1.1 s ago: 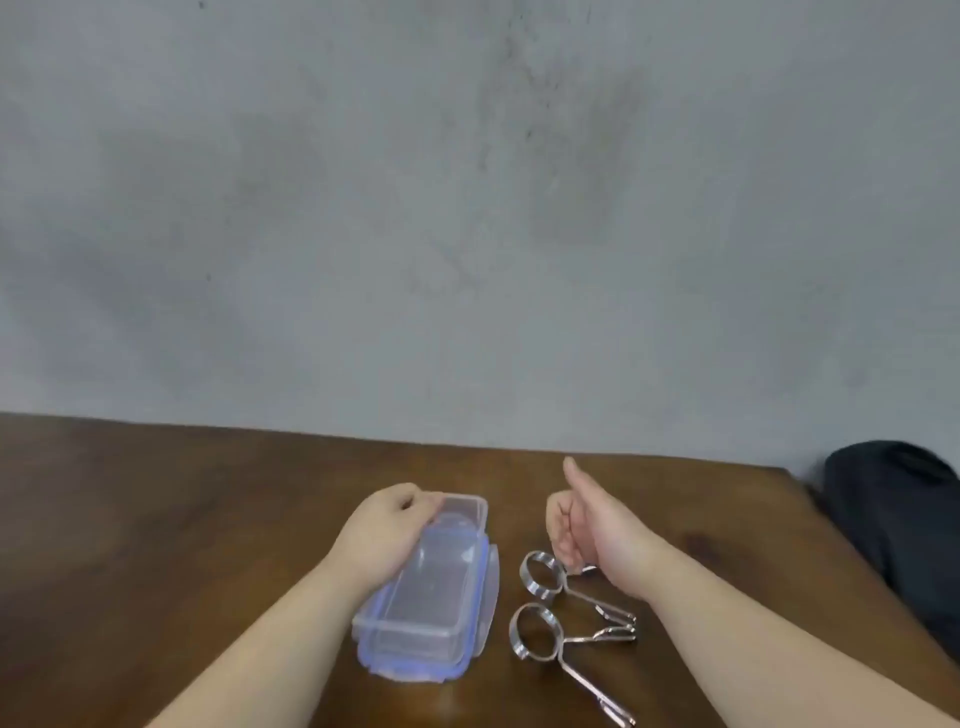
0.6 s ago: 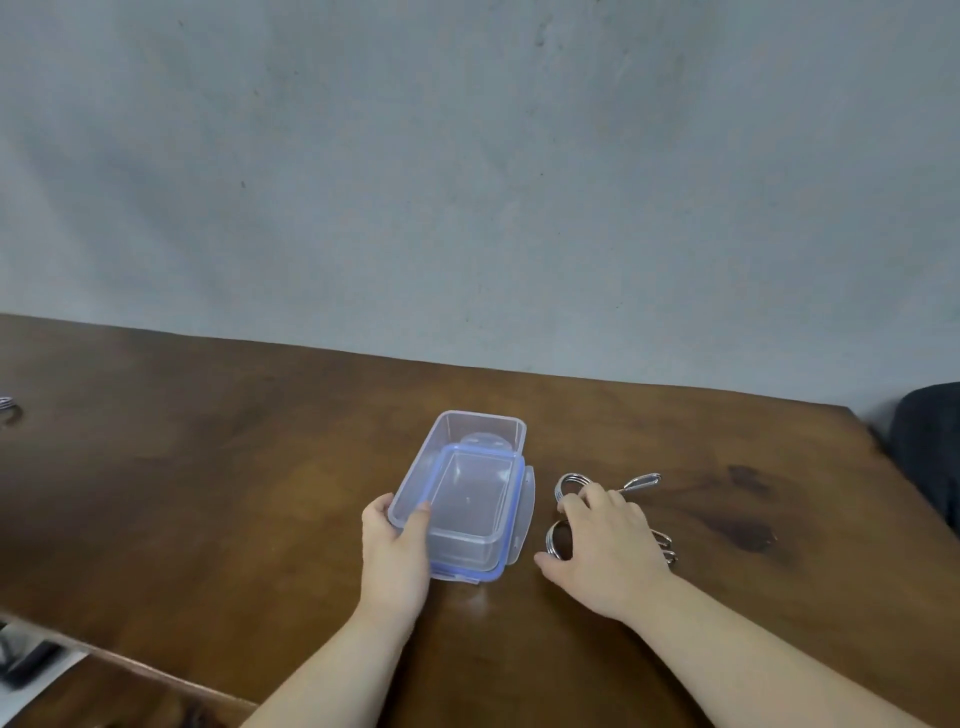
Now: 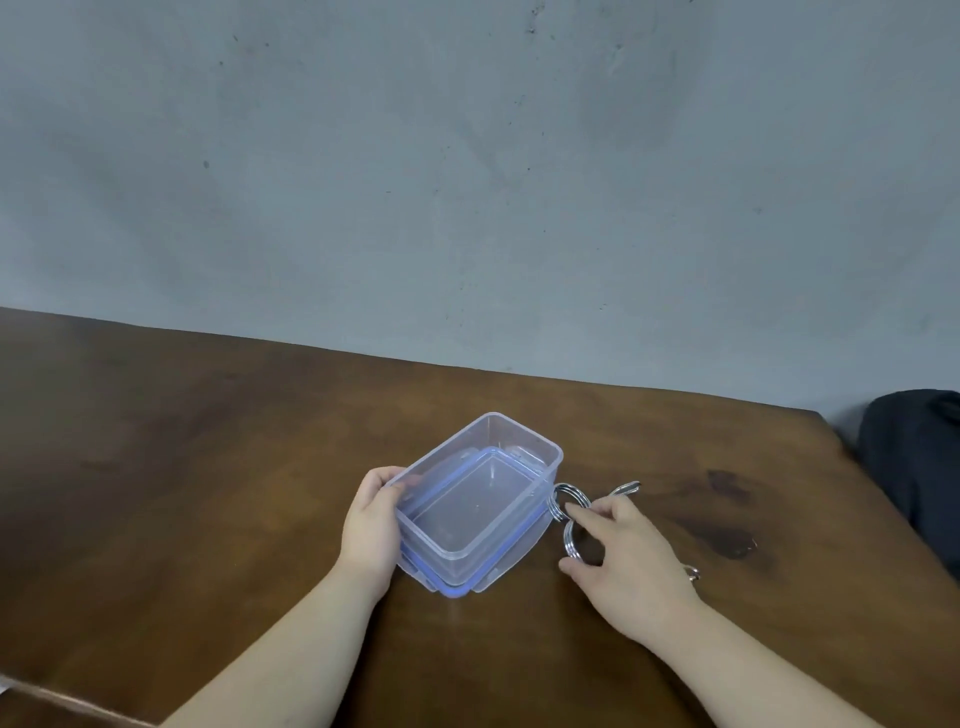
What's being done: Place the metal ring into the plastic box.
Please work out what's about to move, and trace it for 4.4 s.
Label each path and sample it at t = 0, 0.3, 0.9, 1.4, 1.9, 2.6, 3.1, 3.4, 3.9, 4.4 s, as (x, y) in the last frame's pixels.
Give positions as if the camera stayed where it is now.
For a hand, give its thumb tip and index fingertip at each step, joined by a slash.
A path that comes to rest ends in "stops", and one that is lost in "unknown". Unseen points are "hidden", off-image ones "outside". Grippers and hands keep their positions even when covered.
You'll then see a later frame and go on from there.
clear plastic box: (477, 495) (476, 491) (485, 480) (489, 482) (494, 481) (503, 472) (495, 476) (499, 473) (513, 481) (574, 446)
clear lid with blue rim: (477, 521) (478, 515) (483, 514) (489, 510) (493, 507) (502, 501) (501, 502) (503, 501) (504, 510) (519, 514)
metal spring ring with handles: (579, 542) (539, 433) (437, 501) (463, 492) stops
metal spring ring with handles: (576, 503) (576, 503) (575, 505) (574, 508) (581, 514) (588, 464) (452, 433) (458, 454) (584, 450) (584, 450)
left hand: (416, 480)/(416, 484) (418, 467)/(421, 476) (405, 446)/(430, 457) (399, 432)/(423, 453) (417, 459)/(430, 465) (429, 451)/(441, 443) (430, 452)/(443, 440) (431, 452)/(449, 444) (414, 479)/(446, 458) (485, 555)/(490, 553)
right hand: (558, 556)/(562, 498) (517, 460)/(517, 392) (453, 529)/(440, 507) (585, 512)/(565, 471) (576, 556)/(571, 501) (592, 530)/(608, 476) (455, 486)/(488, 446) (473, 489)/(500, 465) (529, 513)/(526, 521) (583, 478)/(585, 489)

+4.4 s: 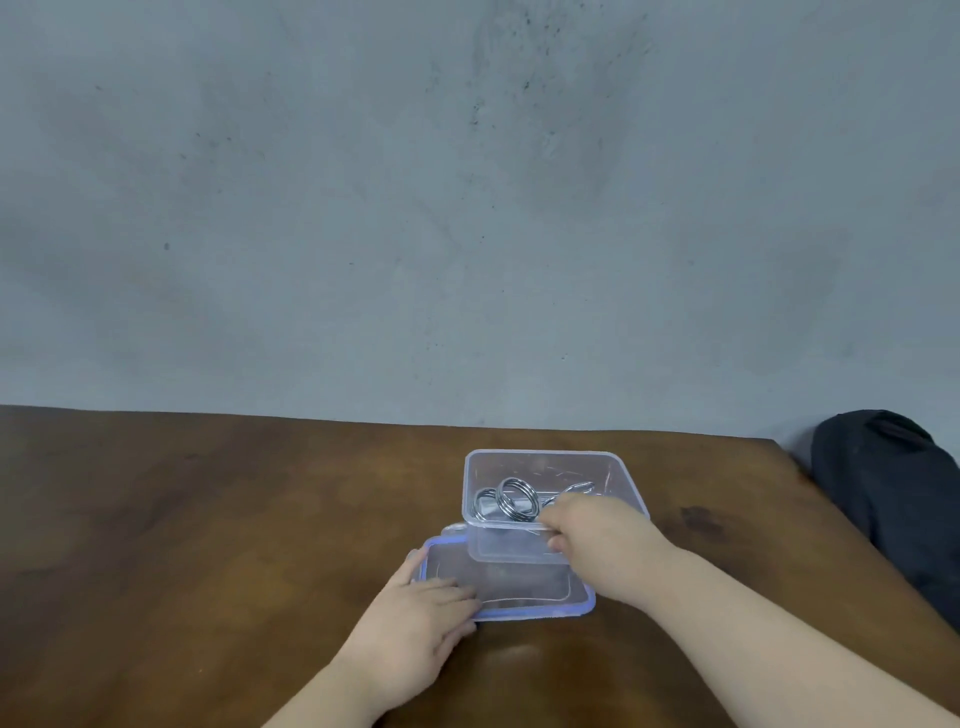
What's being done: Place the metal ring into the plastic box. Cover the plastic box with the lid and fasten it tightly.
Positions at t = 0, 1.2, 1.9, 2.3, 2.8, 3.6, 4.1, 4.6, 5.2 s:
clear plastic box: (549, 501) (564, 559) (564, 559) (564, 559) (564, 559) (564, 559) (556, 566) (556, 575) (556, 575)
clear lid with blue rim: (502, 576) (560, 527) (555, 545) stops
left hand: (470, 626)/(476, 623) (475, 506)/(486, 499) (469, 519)/(488, 504) (478, 521)/(502, 531) (484, 514)/(486, 500) (474, 519)/(489, 499) (495, 531)/(496, 489) (530, 608)/(538, 490) (531, 602)/(530, 490)
right hand: (562, 532)/(564, 544) (621, 479)/(637, 505) (613, 487)/(620, 500) (623, 502)/(622, 521) (618, 497)/(626, 533) (613, 497)/(610, 519) (612, 522)/(596, 488) (572, 585)/(565, 486) (588, 611)/(566, 494)

